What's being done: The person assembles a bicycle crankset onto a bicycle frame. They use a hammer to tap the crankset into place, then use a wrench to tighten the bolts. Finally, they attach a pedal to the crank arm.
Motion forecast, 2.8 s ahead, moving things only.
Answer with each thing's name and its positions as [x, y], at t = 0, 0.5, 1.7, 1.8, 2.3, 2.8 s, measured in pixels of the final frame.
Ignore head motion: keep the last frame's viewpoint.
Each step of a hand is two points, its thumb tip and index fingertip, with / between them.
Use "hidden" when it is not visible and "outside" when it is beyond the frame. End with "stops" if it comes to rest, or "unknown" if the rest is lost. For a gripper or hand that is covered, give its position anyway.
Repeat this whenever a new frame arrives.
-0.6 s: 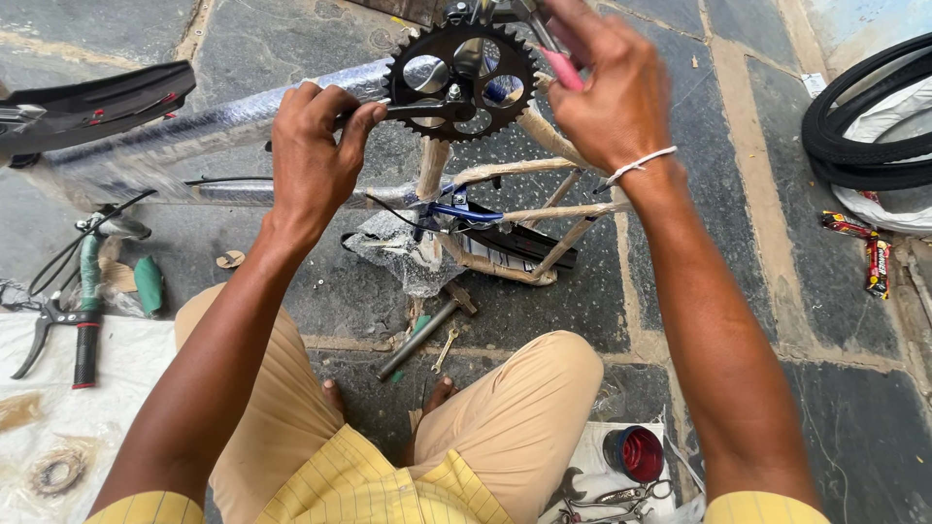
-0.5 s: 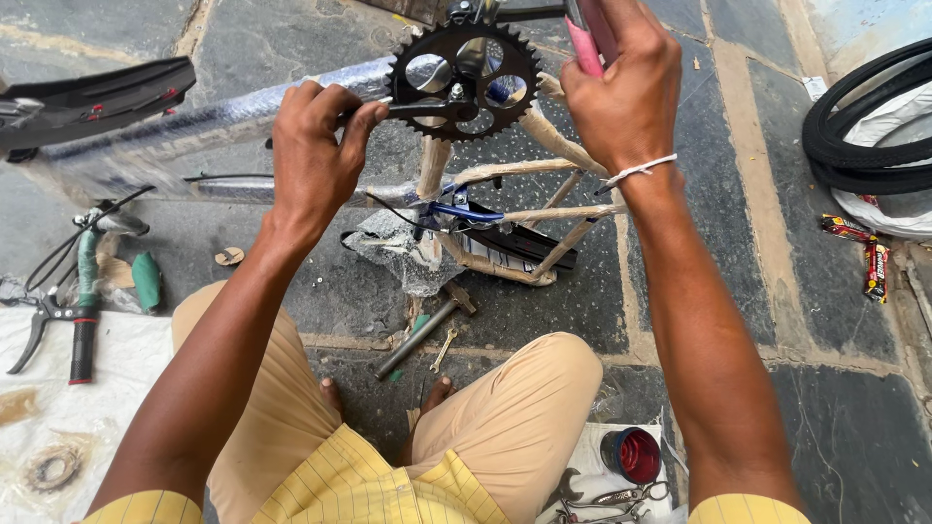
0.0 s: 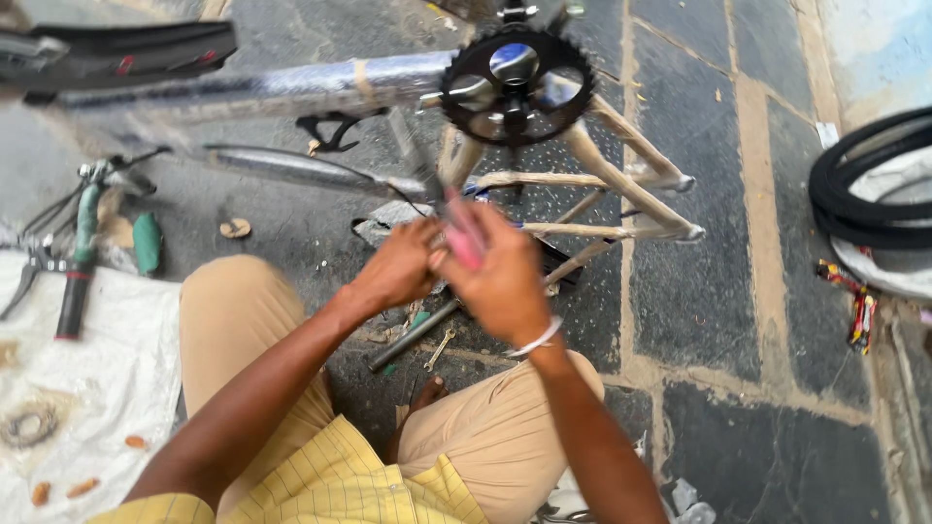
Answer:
pink-handled pliers: [441, 199] [406, 213] [456, 203] [523, 160] [646, 33] [410, 312]
left hand: [431, 267]/[455, 254] [425, 316]/[417, 304] [425, 324]/[421, 312] [422, 322]/[418, 314] [418, 320]/[408, 322] [232, 315]/[223, 297]
right hand: [435, 251]/[454, 209] [406, 247]/[422, 219] [451, 251]/[474, 213] [502, 216]/[535, 181] [607, 103]/[649, 69] [388, 323]/[403, 324]

